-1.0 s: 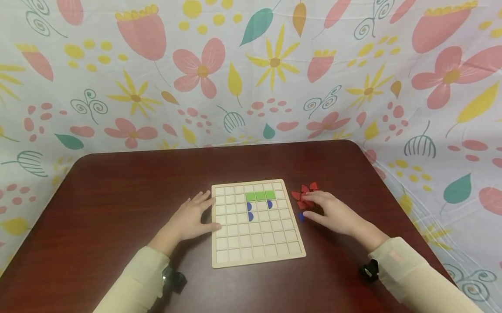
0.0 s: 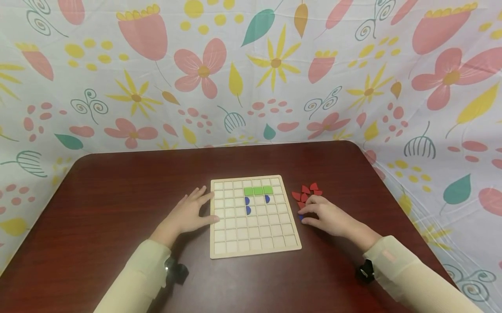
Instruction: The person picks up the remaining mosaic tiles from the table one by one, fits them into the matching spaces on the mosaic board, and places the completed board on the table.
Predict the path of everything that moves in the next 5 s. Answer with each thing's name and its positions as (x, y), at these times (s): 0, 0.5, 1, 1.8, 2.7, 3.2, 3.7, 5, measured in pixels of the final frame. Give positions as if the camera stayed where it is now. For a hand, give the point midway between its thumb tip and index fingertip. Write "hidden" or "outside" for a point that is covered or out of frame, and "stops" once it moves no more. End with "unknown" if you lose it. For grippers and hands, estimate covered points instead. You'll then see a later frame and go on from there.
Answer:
blue semicircle tile: (302, 217) (303, 219) (305, 217) (293, 203) (284, 198) (281, 197) (276, 199) (269, 200)
right hand: (308, 219) (309, 220) (311, 219) (300, 200) (292, 196) (288, 195) (283, 197) (276, 198)

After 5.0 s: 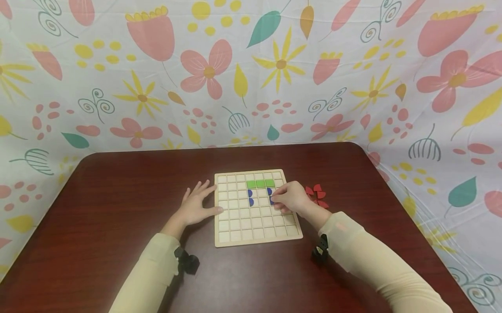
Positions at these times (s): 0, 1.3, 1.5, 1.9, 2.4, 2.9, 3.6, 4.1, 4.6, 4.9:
right hand: (279, 199) (281, 197) (282, 197) (285, 196) (296, 195) (306, 194) stops

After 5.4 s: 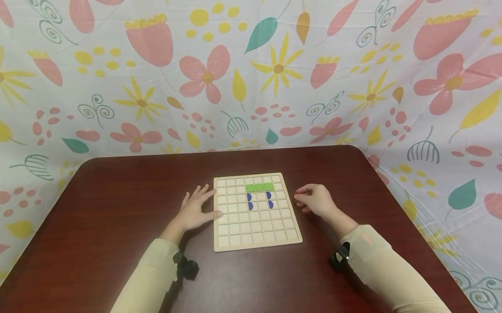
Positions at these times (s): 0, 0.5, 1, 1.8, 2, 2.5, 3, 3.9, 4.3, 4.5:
red quarter-circle tile: (297, 197) (288, 196) (279, 200) (269, 204) (266, 205) (260, 207) (255, 210) (247, 215) stops
right hand: (303, 195) (295, 193) (286, 196) (276, 199) (273, 200) (268, 204) (263, 206) (255, 210) stops

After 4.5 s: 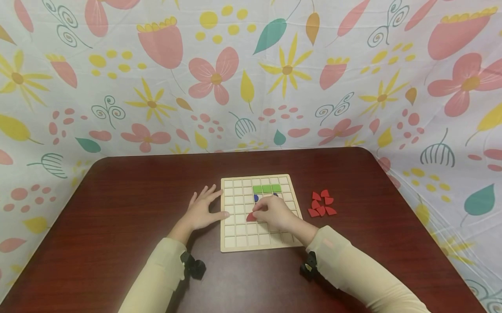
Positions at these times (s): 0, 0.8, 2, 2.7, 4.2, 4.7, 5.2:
right hand: (261, 214) (260, 215) (291, 206) (318, 201) (318, 212) stops

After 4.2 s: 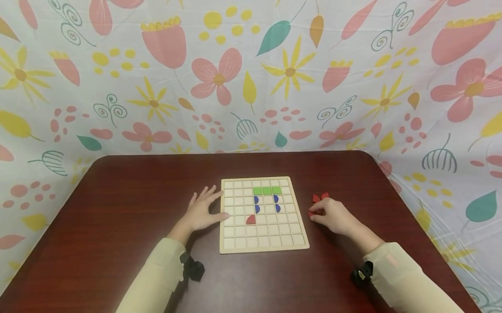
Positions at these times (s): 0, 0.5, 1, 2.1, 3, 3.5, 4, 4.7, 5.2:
red quarter-circle tile: (312, 215) (313, 214) (315, 213) (312, 214) (306, 212) (300, 211) (295, 212) (286, 214) (282, 214)
right hand: (318, 215) (319, 216) (320, 215) (318, 210) (313, 206) (306, 206) (301, 207) (293, 209) (289, 210)

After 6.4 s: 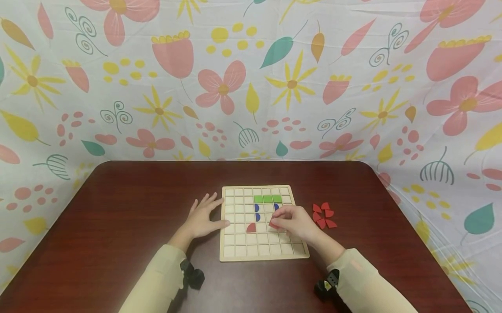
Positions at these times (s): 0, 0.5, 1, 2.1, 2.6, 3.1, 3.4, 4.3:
red quarter-circle tile: (273, 223) (270, 225) (267, 226) (262, 227) stops
right hand: (280, 220) (276, 222) (274, 223) (267, 224) (267, 223) (266, 224) (267, 225) (272, 222)

